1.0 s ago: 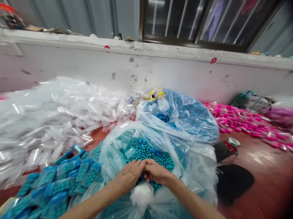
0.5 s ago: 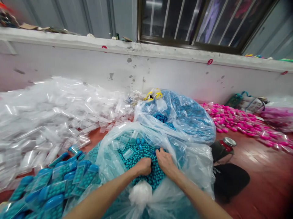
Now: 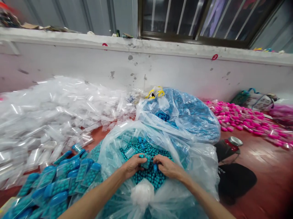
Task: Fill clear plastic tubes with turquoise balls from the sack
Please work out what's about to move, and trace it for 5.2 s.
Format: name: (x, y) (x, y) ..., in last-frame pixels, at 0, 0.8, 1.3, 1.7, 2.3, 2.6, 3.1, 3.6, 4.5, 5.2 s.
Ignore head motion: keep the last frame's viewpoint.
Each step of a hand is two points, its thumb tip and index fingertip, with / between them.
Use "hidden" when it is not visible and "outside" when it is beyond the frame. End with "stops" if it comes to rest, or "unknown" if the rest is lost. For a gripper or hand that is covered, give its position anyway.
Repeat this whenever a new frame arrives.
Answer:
clear plastic tube: (146, 161) (140, 160) (142, 167) (143, 167) (141, 167) (142, 166) (142, 169) (118, 169) hidden hidden
blue tube cap: (155, 167) (151, 154) (147, 158) (146, 158) (144, 159) (144, 158) (142, 160) (122, 164) hidden hidden
clear plastic tube: (130, 153) (130, 153) (130, 153) (130, 153) (130, 153) (130, 153) (130, 153) (130, 153) (139, 158) (142, 162)
left hand: (148, 160)/(147, 159) (144, 158)/(142, 158) (147, 163)/(145, 162) (147, 163)/(144, 154) (145, 162)/(144, 156) (146, 161)/(143, 157) (146, 161)/(145, 157) (121, 167)/(123, 161) (138, 164)/(141, 157) (139, 167)/(144, 161)
right hand: (158, 164)/(153, 163) (152, 158)/(149, 154) (150, 162)/(146, 155) (151, 160)/(145, 159) (150, 165)/(145, 160) (148, 157)/(144, 155) (137, 178)/(140, 156) (139, 177)/(138, 160) (150, 159)/(149, 159) (151, 162)/(149, 161)

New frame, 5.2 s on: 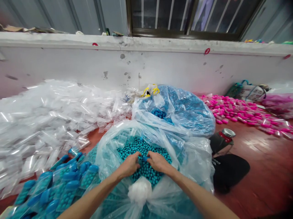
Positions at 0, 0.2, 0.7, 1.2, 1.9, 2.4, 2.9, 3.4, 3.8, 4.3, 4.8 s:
clear plastic tube: (140, 161) (139, 161) (132, 154) (136, 155) (142, 157) (141, 162) (139, 166) (140, 164) (141, 167) (128, 165) hidden
blue tube cap: (146, 159) (144, 159) hidden hidden (148, 151) (144, 155) (142, 160) (141, 156) (140, 158) (131, 159) hidden
left hand: (137, 166)/(142, 159) (140, 164)/(141, 156) (137, 156)/(136, 153) (140, 163)/(142, 163) (145, 158)/(141, 158) (145, 159)/(143, 152) (144, 159)/(142, 155) (143, 158)/(141, 151) (145, 159)/(143, 156) (130, 160)/(131, 154) (64, 171)/(68, 161)
right hand: (148, 160)/(147, 159) (146, 160)/(144, 158) (156, 156)/(153, 155) (151, 156)/(149, 157) (152, 155)/(148, 150) (149, 156)/(144, 157) (148, 163)/(144, 162) (140, 168)/(140, 151) (136, 177)/(138, 154) (138, 174)/(139, 151) (92, 188)/(81, 167)

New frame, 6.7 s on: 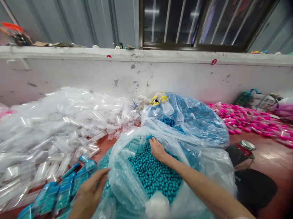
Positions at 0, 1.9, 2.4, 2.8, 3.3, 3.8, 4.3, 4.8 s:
plastic sack of turquoise balls: (153, 175) (155, 157) (156, 156) (154, 171) stops
right hand: (153, 147)/(149, 144) (228, 171)/(219, 166) (252, 199)/(245, 188) unknown

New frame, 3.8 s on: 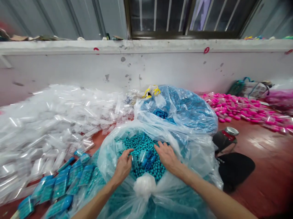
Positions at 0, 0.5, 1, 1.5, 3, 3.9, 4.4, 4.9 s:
clear plastic tube: (135, 162) hidden hidden hidden (147, 161) (147, 165) (145, 164) (148, 162)
blue tube cap: hidden hidden hidden hidden (157, 149) (150, 159) (147, 156) (149, 155)
left hand: (130, 155)/(134, 149) (137, 163)/(138, 154) (143, 165)/(142, 159) (143, 171)/(145, 168) (150, 156)/(149, 158) (151, 160)/(150, 153) (150, 159)/(149, 154) (152, 158)/(150, 149)
right hand: (160, 151)/(155, 151) (153, 163)/(152, 161) (160, 154)/(158, 153) (162, 163)/(160, 163) (161, 152)/(158, 150) (155, 160)/(154, 168) (155, 161)/(150, 157) (148, 174)/(149, 149)

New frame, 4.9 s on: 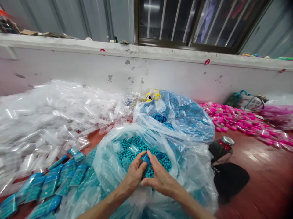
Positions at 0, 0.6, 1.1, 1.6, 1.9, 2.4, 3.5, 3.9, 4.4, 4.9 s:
clear plastic tube: (126, 162) (126, 162) (126, 162) (131, 164) (142, 163) hidden (150, 162) (147, 163) (146, 166) (145, 168)
blue tube cap: hidden hidden (152, 156) (152, 156) (152, 155) (158, 157) (157, 156) (156, 155) (150, 159) (148, 161)
left hand: (148, 162)/(147, 152) (147, 164)/(148, 161) (110, 159)/(107, 164) (131, 164)/(132, 162) (142, 160)/(142, 158) unknown
right hand: (144, 178)/(146, 153) (137, 182)/(142, 157) (145, 166)/(142, 166) (159, 166)/(155, 165) (158, 158)/(153, 156) (163, 159)/(156, 157) (156, 161)/(152, 154) (156, 157)/(152, 151) (153, 160)/(148, 161) (151, 162)/(150, 171)

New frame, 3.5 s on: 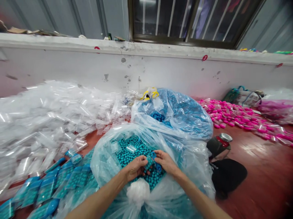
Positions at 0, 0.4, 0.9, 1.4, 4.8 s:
clear plastic tube: (148, 162) (145, 163) (144, 166) (142, 169) hidden
blue tube cap: (155, 156) (154, 155) (148, 159) (146, 161) hidden
left hand: (151, 162)/(149, 163) (149, 161)/(148, 160) (149, 163)/(148, 157) (149, 164)/(147, 156) (99, 165)/(105, 160)
right hand: (154, 160)/(151, 153) (154, 157)/(150, 151) (151, 160)/(146, 161) (149, 162)/(148, 171) (166, 140)/(166, 136)

